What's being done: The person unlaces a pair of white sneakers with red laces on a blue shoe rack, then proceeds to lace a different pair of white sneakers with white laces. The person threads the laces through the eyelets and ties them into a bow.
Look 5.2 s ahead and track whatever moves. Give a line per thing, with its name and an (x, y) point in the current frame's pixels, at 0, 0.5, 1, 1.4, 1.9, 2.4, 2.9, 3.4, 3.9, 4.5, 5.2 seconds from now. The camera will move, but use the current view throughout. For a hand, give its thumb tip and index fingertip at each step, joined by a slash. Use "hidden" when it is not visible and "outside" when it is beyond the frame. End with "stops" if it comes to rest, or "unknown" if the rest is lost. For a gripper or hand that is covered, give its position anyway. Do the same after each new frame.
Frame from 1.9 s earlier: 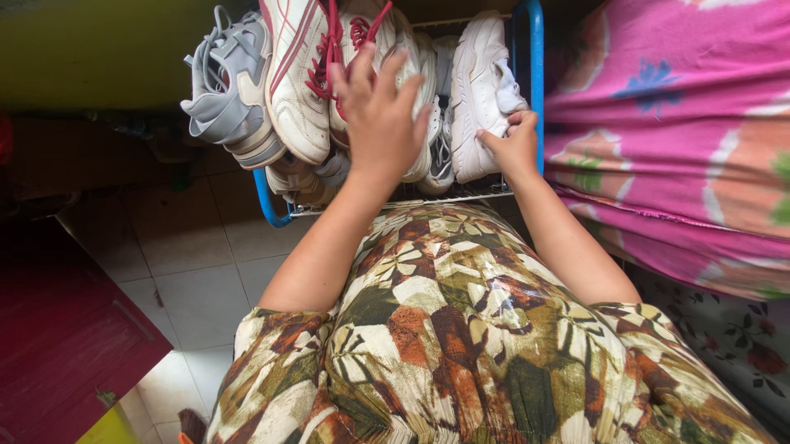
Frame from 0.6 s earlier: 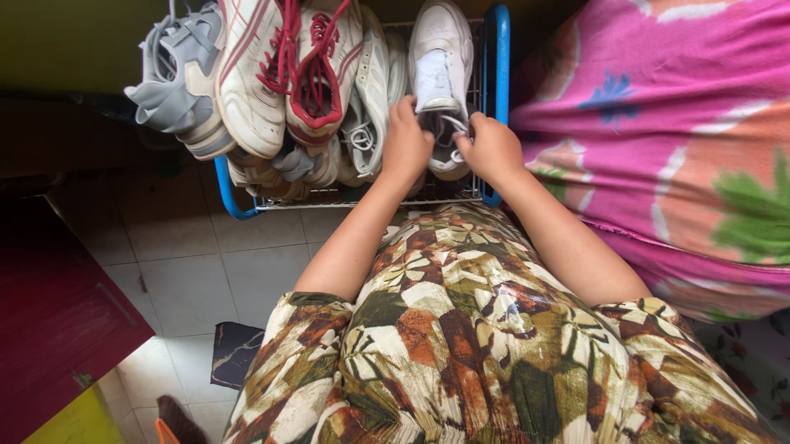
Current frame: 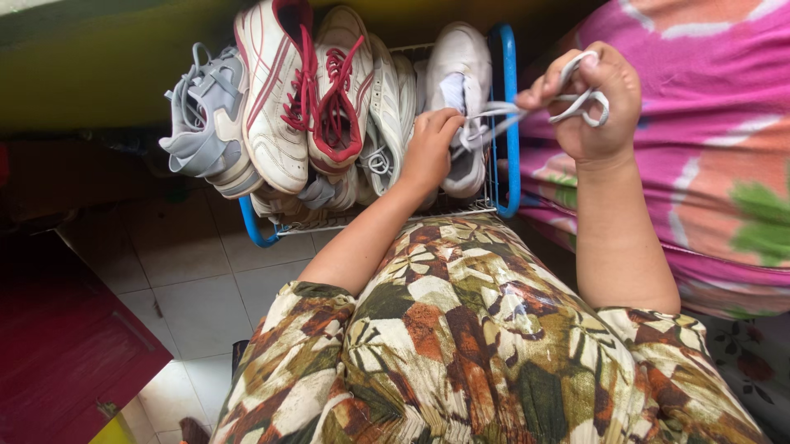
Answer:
white sneaker with white lace: (458, 109) (479, 109) (460, 138) (471, 116) (467, 124) (471, 124) (471, 123) (473, 122) (466, 123) (468, 127) (465, 121)
white shoelace: (543, 107) (463, 121) (472, 133) (456, 128) (459, 114) (475, 113) (476, 112) (497, 104) (474, 104) (470, 103) (455, 129)
left hand: (441, 143)/(460, 118) (460, 99)/(502, 81) (466, 97)/(471, 74) (472, 154)/(449, 109) (457, 139)/(463, 106) (454, 120)/(471, 84) (467, 98)/(463, 75) (501, 89)/(501, 84) (450, 102)/(458, 84) (455, 113)/(457, 99) (430, 92)/(440, 105)
right hand: (573, 73)/(569, 77) (500, 138)/(495, 90) (470, 136)/(480, 142) (484, 120)/(489, 132) (468, 138)/(487, 127) (484, 105)/(498, 110) (486, 104)/(495, 101) (492, 103)/(513, 93) (481, 106)/(496, 97) (475, 92)/(476, 90) (493, 129)/(502, 131)

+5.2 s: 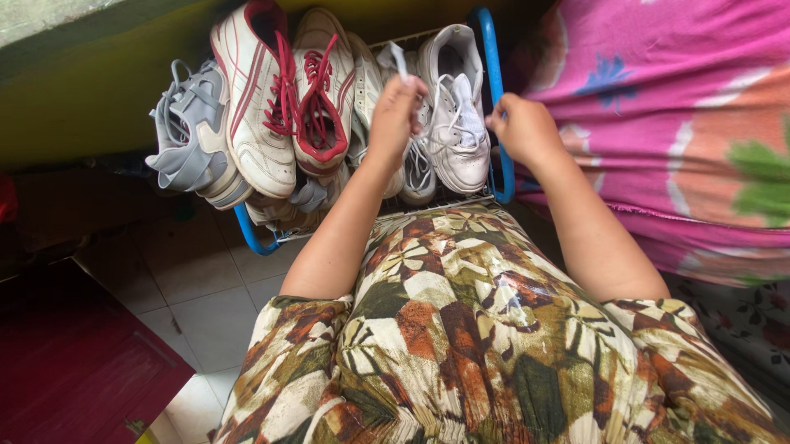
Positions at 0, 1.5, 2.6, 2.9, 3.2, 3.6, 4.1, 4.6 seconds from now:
white shoelace: (444, 117) (456, 101) (489, 141) (489, 159) (484, 160) (482, 146) (454, 129) (462, 130)
left hand: (415, 82)/(426, 94) (454, 109)/(445, 68) (468, 147)/(471, 132) (432, 161)/(433, 152) (399, 194)/(399, 189) (438, 142)/(444, 132) (453, 131)/(450, 123) (459, 129)/(452, 122)
right hand: (485, 114)/(495, 115) (475, 119)/(475, 109) (514, 144)/(500, 132) (512, 128)/(521, 118) (558, 108)/(568, 92) (529, 99)/(513, 105) (469, 131)/(469, 124) (474, 110)/(470, 111)

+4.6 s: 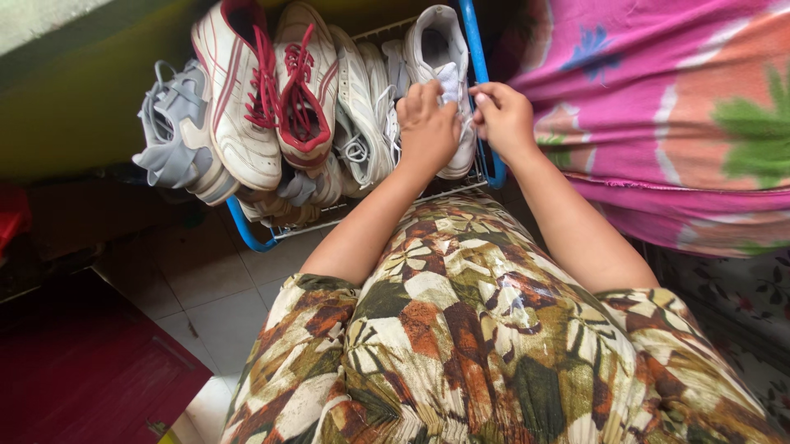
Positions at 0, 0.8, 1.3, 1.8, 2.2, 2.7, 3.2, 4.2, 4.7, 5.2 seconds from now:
white sneaker with white lace: (439, 92) (433, 95) (442, 98) (453, 94) (454, 99) (447, 106) (449, 108) (453, 103) stops
white shoelace: (462, 121) (460, 127) (467, 125) (448, 138) (433, 123) (436, 87) (432, 91) (422, 101) (443, 103) (418, 144)
left hand: (458, 120)/(450, 113) (440, 126)/(446, 117) (451, 132)/(451, 125) (451, 130)/(452, 120) (421, 88)/(416, 88) outside unknown
right hand: (473, 99)/(469, 101) (462, 132)/(464, 136) (461, 132)/(466, 130) (466, 119)/(458, 108) (470, 132)/(466, 121) (458, 154)/(464, 134) (451, 129)/(461, 87) (465, 107)/(469, 96) (457, 97)/(450, 110) (461, 212)/(459, 210)

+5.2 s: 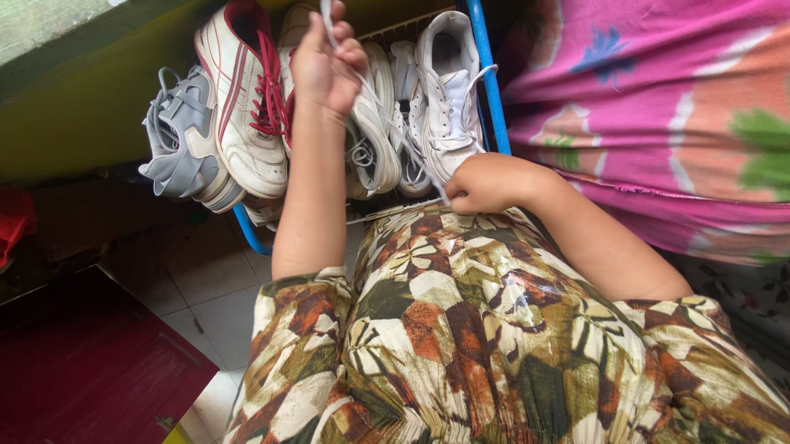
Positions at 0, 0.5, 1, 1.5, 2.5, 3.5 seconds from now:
white shoelace: (413, 142) (439, 144) (443, 135) stops
left hand: (313, 10)/(338, 6) (402, 54)/(416, 68) (431, 131)/(421, 133) (434, 131)/(426, 132) (429, 135)/(422, 138) (440, 135)/(431, 133)
right hand: (458, 207)/(457, 205) (439, 135)/(439, 117) (454, 134)/(460, 132) (453, 129)/(450, 120) (449, 132)/(448, 128) (449, 132)/(446, 127)

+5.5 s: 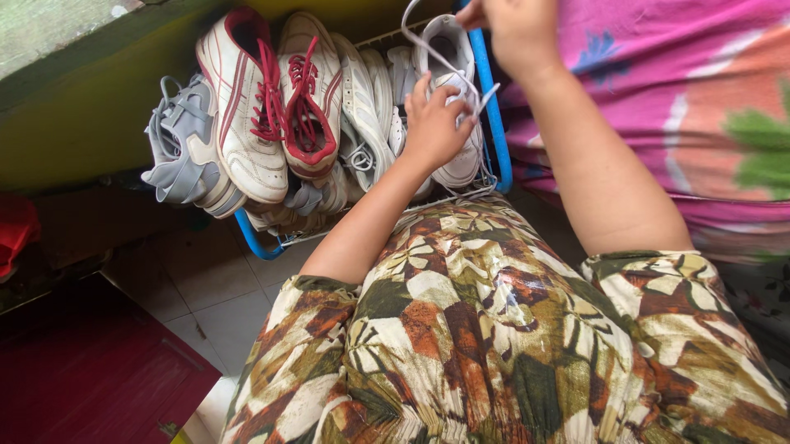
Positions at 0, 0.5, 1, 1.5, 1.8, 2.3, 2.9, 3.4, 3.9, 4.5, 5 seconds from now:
white sneaker with white lace: (448, 101) (450, 101) (450, 100) (447, 100) (445, 103) (449, 100) (446, 101) (448, 99) (447, 95) (450, 93) (451, 85)
white shoelace: (454, 76) (461, 106) (457, 100) (452, 106) (450, 115) (453, 129) (441, 108) (443, 103) (442, 98) (447, 91) (447, 92)
left hand: (466, 123)/(459, 109) (453, 115)/(448, 109) (452, 120)/(447, 116) (444, 116)/(438, 112) (443, 138)/(420, 120) (439, 139)/(434, 124) (425, 104)/(424, 96) (427, 108)/(428, 98) (429, 106)/(429, 97) (471, 125)/(431, 88) (489, 145)/(425, 76)
right hand: outside/(467, 12) (471, 129)/(476, 124) (457, 108)/(461, 102) (449, 137)/(461, 114) (461, 132)/(471, 121) (471, 153)/(484, 115) (441, 99)/(456, 94) (459, 96)/(473, 92) (449, 101)/(449, 77) (459, 89)/(453, 86) (447, 104)/(454, 97)

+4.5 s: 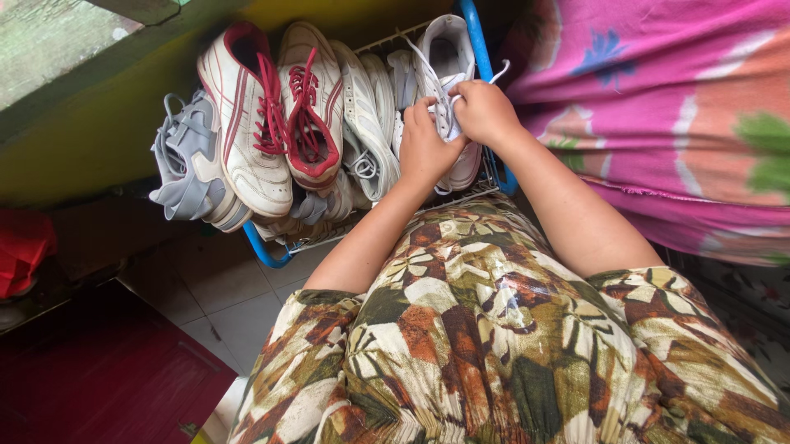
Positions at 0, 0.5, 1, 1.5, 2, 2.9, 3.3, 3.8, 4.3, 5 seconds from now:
white shoelace: (447, 100) (446, 101) (465, 70) (449, 70) (446, 70) (444, 60) (470, 48) (468, 31) (483, 39) (454, 55)
left hand: (471, 135)/(431, 99) (490, 154)/(423, 89) (471, 165)/(418, 92) (473, 160)/(411, 97) (473, 157)/(413, 98) (471, 157)/(418, 97) (460, 80)/(470, 91) outside (485, 89)/(491, 89) outside
right hand: (459, 98)/(452, 94) (446, 113)/(453, 106) (495, 8)/(494, 13) (450, 88)/(469, 83) (436, 82)/(451, 76) (444, 65)/(447, 64) (508, 26)/(503, 35) (519, 13)/(501, 17) (497, 29)/(477, 43) (464, 87)/(455, 83)

